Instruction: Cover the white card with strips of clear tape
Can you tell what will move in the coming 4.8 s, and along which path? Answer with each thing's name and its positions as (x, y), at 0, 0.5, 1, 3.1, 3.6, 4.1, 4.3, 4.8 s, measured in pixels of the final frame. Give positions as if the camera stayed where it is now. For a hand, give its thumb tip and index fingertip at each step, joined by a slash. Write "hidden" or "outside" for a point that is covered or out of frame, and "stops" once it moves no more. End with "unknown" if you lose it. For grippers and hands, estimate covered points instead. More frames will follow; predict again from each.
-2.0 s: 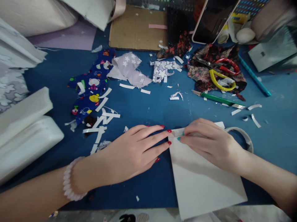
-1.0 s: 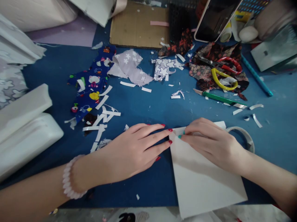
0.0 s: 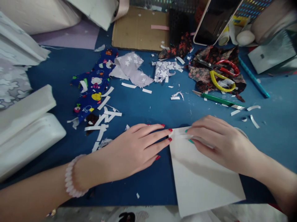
thin roll of tape: (233, 144) (239, 146) (245, 148) hidden hidden (245, 154) (245, 151) (243, 151)
left hand: (160, 153)/(171, 142) (158, 153)/(171, 145) (160, 161)/(172, 150) (157, 161)/(172, 152) (160, 160)/(172, 152) stops
right hand: (194, 138)/(188, 137) (214, 135)/(212, 141) (220, 131)/(214, 134) unknown

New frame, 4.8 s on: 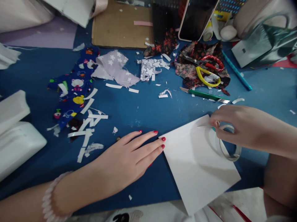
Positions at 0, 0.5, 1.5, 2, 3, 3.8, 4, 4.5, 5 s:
white card: (199, 162) (199, 162) (199, 162) (197, 167) (195, 157) stops
thin roll of tape: (228, 142) (229, 140) (228, 137) (224, 138) (223, 179) (214, 130) (214, 128) stops
left hand: (152, 158)/(164, 149) (153, 158)/(164, 150) (152, 160)/(163, 150) (160, 165)/(172, 147) (164, 169)/(180, 149) stops
right hand: (216, 127)/(213, 128) (210, 123)/(210, 127) (214, 122)/(214, 126) (205, 124)/(208, 129) (209, 155)/(217, 169) (198, 120)/(207, 122) (194, 119)/(203, 122) (189, 117)/(199, 120) (188, 116)/(198, 120)

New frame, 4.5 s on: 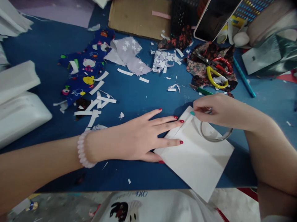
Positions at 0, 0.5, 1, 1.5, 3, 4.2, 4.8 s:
thin roll of tape: (217, 125) (217, 125) (217, 125) (217, 125) (215, 125) (210, 123) (213, 118)
left hand: (164, 159)/(181, 143) (163, 158)/(181, 143) (163, 158)/(182, 143) (164, 159)/(181, 143) (176, 145)/(186, 131) (176, 147)/(189, 120) (176, 147)/(186, 114)
right hand: (194, 113)/(204, 117) (194, 112)/(203, 117) (193, 113)/(203, 117) (193, 112)/(202, 116) (193, 113)/(204, 116) (195, 113)/(205, 113) (199, 110)/(198, 112)

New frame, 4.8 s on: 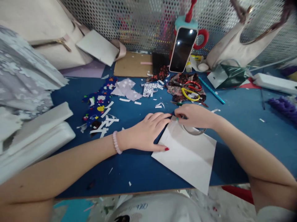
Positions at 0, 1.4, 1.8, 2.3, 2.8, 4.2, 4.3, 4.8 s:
white card: (186, 151) (169, 126) (142, 117) (142, 112) stops
thin roll of tape: (194, 123) hidden (171, 148) stops
green craft knife: (187, 105) (187, 105) (187, 105) hidden hidden (178, 103) (179, 104) (182, 105)
left hand: (166, 150)/(170, 123) (136, 150)/(161, 138) (124, 129)/(140, 130) (123, 123)/(140, 123) (124, 121)/(140, 121) (136, 137)/(148, 136) stops
right hand: (180, 118)/(180, 120) (213, 154)/(211, 164) (168, 133)/(170, 135) (190, 102)/(187, 100) (167, 128)/(166, 129) (157, 125)/(159, 127) (157, 125)/(160, 128) (161, 123)/(162, 126)

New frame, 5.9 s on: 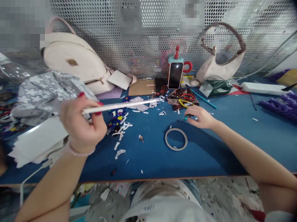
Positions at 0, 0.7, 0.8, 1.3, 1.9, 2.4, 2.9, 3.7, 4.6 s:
white card: (118, 106) (136, 139) (138, 143) (156, 148) (169, 145) stops
thin roll of tape: (176, 139) (176, 139) (176, 139) (192, 129) (192, 129) (195, 132) (197, 140) (194, 142) (195, 139)
left hand: (96, 109)/(90, 93) (150, 113)/(153, 114) (153, 116)/(155, 118) (166, 120)/(169, 124) (172, 125)/(174, 126) (169, 124)/(171, 128) (168, 137)/(168, 137) (167, 139)/(168, 136) (162, 132)/(162, 137)
right hand: (186, 118)/(185, 118) (187, 124)/(184, 121) (178, 131)/(177, 129) (184, 121)/(181, 123) (182, 124)/(177, 125) (188, 127)/(183, 128) (197, 132)/(196, 133) (184, 130)/(172, 129) (183, 141)/(185, 139)

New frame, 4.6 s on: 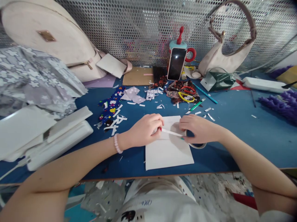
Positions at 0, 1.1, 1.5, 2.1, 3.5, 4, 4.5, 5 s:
left hand: (160, 128)/(160, 133) (146, 129)/(146, 135) (147, 130)/(146, 135) (148, 131)/(146, 136) (148, 132)/(151, 136) (147, 129)/(149, 133) (147, 128)/(149, 129) (145, 143)/(149, 138)
right hand: (182, 138)/(184, 135) (195, 125)/(197, 123) (195, 124)/(197, 127) (199, 124)/(198, 126) (160, 130)/(158, 129) (160, 128)/(160, 129) (161, 123)/(159, 126) (164, 117)/(163, 118)

